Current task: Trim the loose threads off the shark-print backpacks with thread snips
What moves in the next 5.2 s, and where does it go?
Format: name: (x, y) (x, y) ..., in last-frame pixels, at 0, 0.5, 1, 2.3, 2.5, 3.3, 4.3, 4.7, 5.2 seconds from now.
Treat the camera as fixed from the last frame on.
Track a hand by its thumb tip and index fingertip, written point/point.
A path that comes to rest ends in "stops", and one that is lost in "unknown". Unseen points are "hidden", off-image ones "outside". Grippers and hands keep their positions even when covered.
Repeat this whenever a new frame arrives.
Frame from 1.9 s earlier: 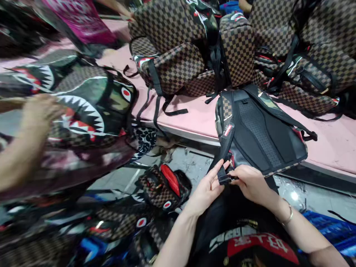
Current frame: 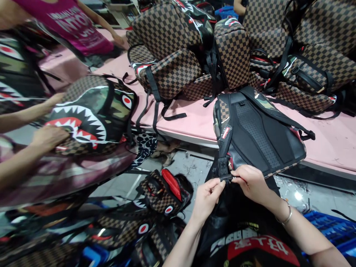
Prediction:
checkered shark-print backpack with black back panel: (257, 135) (257, 135) hidden (246, 141) (246, 140) (237, 146) (228, 149) (225, 148) (223, 148)
red-handled thread snips: (235, 176) (256, 170) (252, 163) (235, 151) (235, 149) (228, 141) (219, 124) (213, 124) (211, 126)
left hand: (226, 182)/(221, 196) (211, 145)/(212, 142) unknown
right hand: (234, 178)/(231, 178) (248, 157)/(247, 157) (243, 150)/(242, 148) (228, 149)/(231, 151) (228, 148)/(230, 150) (220, 143)/(224, 143) (215, 134)/(217, 130) (210, 134)/(212, 131) (208, 137)/(209, 133)

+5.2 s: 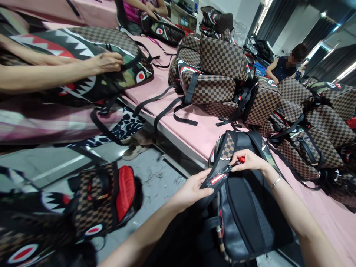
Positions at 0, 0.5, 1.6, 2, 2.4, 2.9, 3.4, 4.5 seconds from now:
red-handled thread snips: (238, 162) (241, 160) (246, 161) (241, 159) (242, 158) (239, 160) (239, 161) (247, 162)
right hand: (232, 172)/(231, 167) (235, 170)/(235, 165) (238, 166)/(237, 160) (234, 165)/(233, 159) (236, 163)/(234, 158) (232, 167)/(231, 163) (233, 170)/(230, 165) (239, 168)/(237, 163)

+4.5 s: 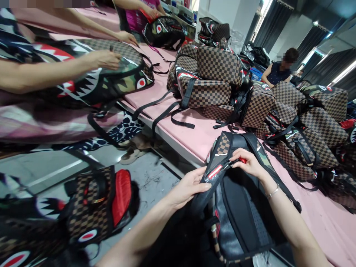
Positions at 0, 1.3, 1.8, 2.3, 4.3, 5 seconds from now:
checkered shark-print backpack with black back panel: (243, 195) (244, 194) (249, 194) (252, 192) (258, 189) (251, 182)
red-handled thread snips: (239, 161) (232, 171) (235, 187) (230, 195) (297, 231) (260, 233)
left hand: (214, 187)/(220, 170) (218, 189)/(220, 169) (214, 182)/(211, 185) (216, 182)/(212, 185) (209, 169)/(209, 168) (251, 219)/(255, 213)
right hand: (232, 167)/(230, 162) (224, 176)/(223, 172) (232, 188)/(230, 184) (227, 196)/(227, 194) (286, 225)/(283, 214) (246, 234)/(244, 224)

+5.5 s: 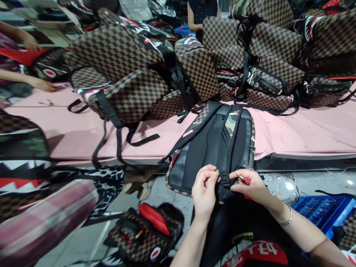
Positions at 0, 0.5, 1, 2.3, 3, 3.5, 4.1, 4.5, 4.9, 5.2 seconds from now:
red-handled thread snips: (244, 180) (239, 171) (255, 165) (236, 189) (247, 165) (242, 166) (238, 165) (237, 165) (246, 164) (245, 171)
left hand: (215, 173)/(218, 178) (218, 173)/(221, 177) (203, 166)/(212, 178) (228, 165)/(223, 165) (226, 161)/(226, 159) (227, 161)/(227, 161) (227, 162)/(224, 164) (227, 161)/(223, 165) (226, 157)/(226, 154) (234, 156)/(227, 160)
right hand: (230, 187)/(230, 177) (237, 173)/(237, 171) (247, 168)/(245, 165) (238, 181)/(240, 187) (246, 166)/(243, 163) (244, 167)/(242, 164) (242, 164)/(240, 164) (241, 165)/(239, 163) (238, 172)/(238, 165) (243, 171)/(239, 173)

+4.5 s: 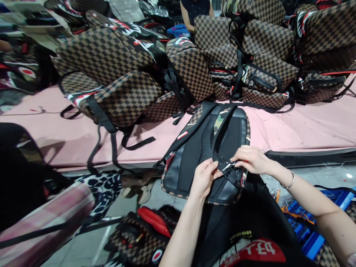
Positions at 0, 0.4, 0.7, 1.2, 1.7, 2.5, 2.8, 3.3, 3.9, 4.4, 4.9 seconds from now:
red-handled thread snips: (231, 165) (240, 164) (240, 171) (261, 166) (248, 190) (240, 192) (252, 195) (233, 182) (246, 177) (238, 176) (231, 181)
left hand: (221, 162)/(217, 166) (220, 158)/(220, 155) (227, 157)/(220, 161) (222, 157)/(217, 162) (215, 162)/(214, 159) unknown
right hand: (235, 165)/(233, 163) (232, 172)/(233, 165) (238, 171)/(233, 174) (250, 160)/(255, 165) (244, 191)/(242, 192) (233, 196)/(239, 203) (243, 204)/(244, 200) (230, 183)/(228, 182) (238, 180)/(235, 176) (226, 178)/(232, 177) (233, 185)/(229, 181)

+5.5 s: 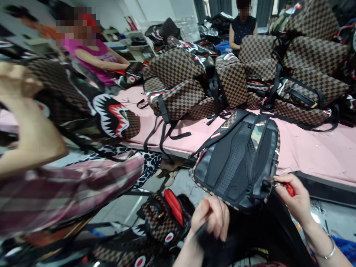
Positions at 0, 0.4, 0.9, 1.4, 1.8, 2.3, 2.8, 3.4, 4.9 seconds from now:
checkered shark-print backpack with black back panel: (239, 160) (233, 163) (224, 146) (225, 142) (226, 141) (231, 141) (236, 140) (234, 141) (226, 138)
red-handled thread snips: (284, 186) (290, 169) (255, 183) (270, 185) (274, 173) (267, 168) (283, 170) (274, 171) (286, 196)
left hand: (212, 195)/(224, 217) (197, 179)/(192, 178) (195, 139)/(191, 133) (253, 165)/(253, 158) (255, 157)/(254, 159) (255, 155)/(255, 159) (269, 159)/(268, 157) (260, 152)/(260, 154) (215, 161)/(224, 148)
right hand: (276, 185)/(275, 180) (287, 156)/(284, 159) (251, 167)/(249, 173) (269, 177)/(268, 174) (270, 171)/(270, 170) (265, 167)/(264, 165) (279, 165)/(276, 167) (274, 168)/(271, 169) (290, 183)/(285, 183)

